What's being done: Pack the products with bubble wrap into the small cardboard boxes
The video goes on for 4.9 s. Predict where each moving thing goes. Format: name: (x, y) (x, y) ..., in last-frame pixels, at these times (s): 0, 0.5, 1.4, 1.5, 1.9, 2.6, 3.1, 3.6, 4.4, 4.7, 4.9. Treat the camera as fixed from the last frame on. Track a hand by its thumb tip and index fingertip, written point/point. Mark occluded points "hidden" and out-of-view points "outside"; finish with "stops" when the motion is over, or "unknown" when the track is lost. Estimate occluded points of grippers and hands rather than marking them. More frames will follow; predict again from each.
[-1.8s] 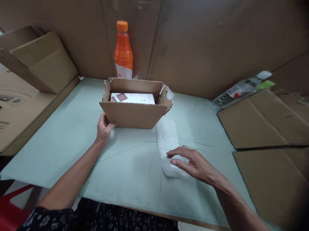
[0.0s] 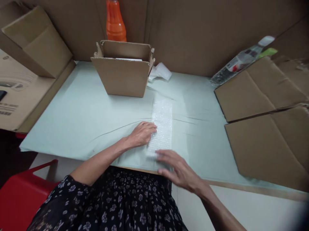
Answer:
small cardboard box with white product carton: (125, 71) (125, 71) (125, 71) (125, 71) (125, 71) (125, 71) (125, 71) (125, 71) (128, 70) (127, 88) (128, 107)
bubble wrap strip: (161, 127) (160, 135) (161, 129) (159, 133) (157, 133) (153, 145) (152, 141) (145, 150) (159, 138) (176, 117) (173, 103)
left hand: (149, 134)/(158, 134) (148, 137)/(157, 134) (151, 151)/(153, 134) (149, 153)/(154, 140) (149, 150)/(153, 139) (145, 156)/(151, 145) (143, 147)/(136, 131) (145, 147)/(139, 135) (120, 68)/(123, 62) (119, 92)/(124, 94) (120, 113)/(126, 115)
right hand: (160, 167)/(156, 158) (160, 170)/(156, 163) (160, 153)/(156, 151) (160, 154)/(155, 152) (159, 156)/(156, 151) (158, 157)/(154, 152) (156, 148)/(153, 143) (156, 151)/(155, 146) (166, 139)/(165, 136) (186, 117)/(184, 111) (186, 90)/(179, 83)

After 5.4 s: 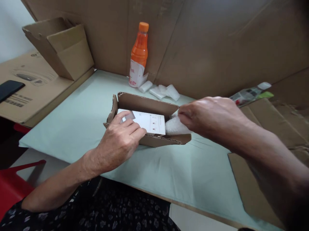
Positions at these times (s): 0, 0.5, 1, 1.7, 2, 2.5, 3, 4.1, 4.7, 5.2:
small cardboard box with white product carton: (146, 123) (143, 123) (147, 124) (172, 113) (149, 108) (151, 124) (227, 128) (235, 122) stops
bubble wrap strip: (177, 125) (165, 125) (169, 126) (195, 117) (177, 110) (175, 130) hidden hidden hidden hidden
small cardboard box with snack packets: (63, 50) (63, 50) (63, 50) (63, 50) (63, 50) (63, 50) (63, 50) (63, 50) (74, 47) (99, 82)
left hand: (138, 133)/(142, 137) (137, 132)/(142, 133) (139, 133)/(146, 132) (142, 121)/(139, 108) (124, 123)/(117, 108) (129, 132)/(125, 127) (196, 118)/(197, 112) (153, 167)/(157, 163) (60, 50)/(43, 24) (75, 77)/(74, 79)
right hand: (169, 112)/(183, 120) (167, 122)/(166, 122) (171, 125)/(168, 125) (178, 135)/(180, 128) (166, 134)/(172, 119) (169, 146)/(175, 134) (226, 152)/(238, 146) (178, 165)/(171, 158) unknown

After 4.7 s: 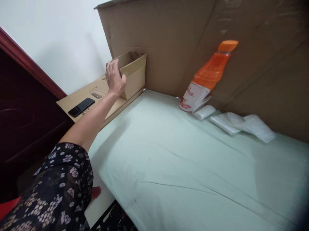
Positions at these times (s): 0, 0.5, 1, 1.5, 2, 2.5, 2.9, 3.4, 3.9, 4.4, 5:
small cardboard box with snack packets: (130, 74) (150, 106) (171, 153) (190, 166) (192, 160) (189, 156) (208, 139) (215, 140) (215, 140) (221, 143) (224, 131)
bubble wrap strip: (203, 110) (203, 110) (203, 110) (203, 110) (232, 143) outside (273, 218) outside outside (184, 221) (184, 218)
left hand: (123, 79)/(118, 62) (134, 107)/(132, 108) (155, 164)/(148, 141) (161, 170)/(151, 164) (159, 169)/(152, 164) (162, 170)/(155, 159) (173, 151)/(170, 140) (187, 223)/(184, 208) (191, 221)/(201, 220) (182, 171)/(183, 156) (180, 214)/(182, 195)

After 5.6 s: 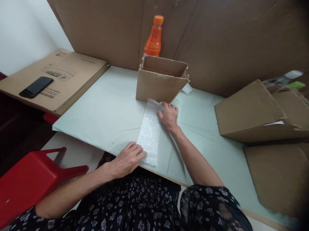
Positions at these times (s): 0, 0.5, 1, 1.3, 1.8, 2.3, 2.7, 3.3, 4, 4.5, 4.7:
small cardboard box with snack packets: (162, 81) (162, 81) (162, 81) (162, 81) (162, 81) (162, 81) (162, 81) (162, 81) (162, 81) (165, 94) (163, 114)
bubble wrap strip: (151, 133) (152, 124) (152, 124) (151, 130) (150, 135) (148, 138) (147, 140) (146, 142) (168, 138) (212, 132) (230, 114)
left hand: (139, 158)/(144, 158) (141, 142)/(146, 136) (142, 146)/(146, 136) (140, 145)/(144, 137) (138, 147)/(142, 138) (140, 150)/(144, 141) (140, 149)/(145, 140) (138, 142)/(132, 131) (155, 92)/(161, 81) (153, 106)/(159, 108) (150, 129)/(161, 131)
right hand: (159, 111)/(161, 103) (157, 147)/(156, 137) (153, 149)/(147, 146) (154, 153)/(152, 147) (154, 156)/(152, 147) (156, 156)/(153, 148) (154, 153)/(152, 146) (153, 146)/(151, 141) (170, 141)/(166, 143) (214, 140)/(210, 135) (231, 129)/(232, 119)

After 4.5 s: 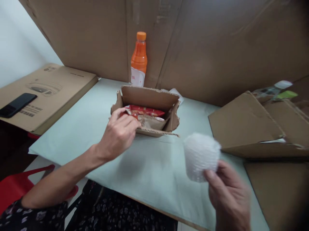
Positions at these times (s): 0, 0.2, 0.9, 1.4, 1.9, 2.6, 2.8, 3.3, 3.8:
small cardboard box with snack packets: (147, 112) (143, 138) (137, 142) (143, 138) (165, 153) (214, 177) (282, 214) (295, 213) outside
bubble wrap strip: (201, 157) (214, 144) (134, 147) (140, 148) (157, 162) hidden hidden hidden hidden
left hand: (133, 127)/(140, 129) (125, 159)/(138, 162) (114, 160)/(124, 159) (112, 153)/(109, 138) (130, 158)/(130, 149) (162, 170)/(159, 149) (180, 190)/(186, 176) (229, 224)/(236, 187) (226, 201)/(234, 187)
right hand: (203, 167)/(200, 158) (217, 162)/(218, 148) (145, 146)/(147, 153) (161, 168)/(165, 156) (179, 190)/(182, 179) (211, 206)/(251, 199) outside outside outside

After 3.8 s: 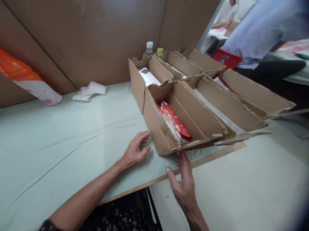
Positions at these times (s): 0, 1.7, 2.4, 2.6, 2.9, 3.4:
left hand: (149, 147)/(151, 133) (131, 174)/(140, 170) (149, 85)/(158, 89) (153, 89)/(156, 92) (157, 88)/(159, 93) (158, 89)/(159, 93)

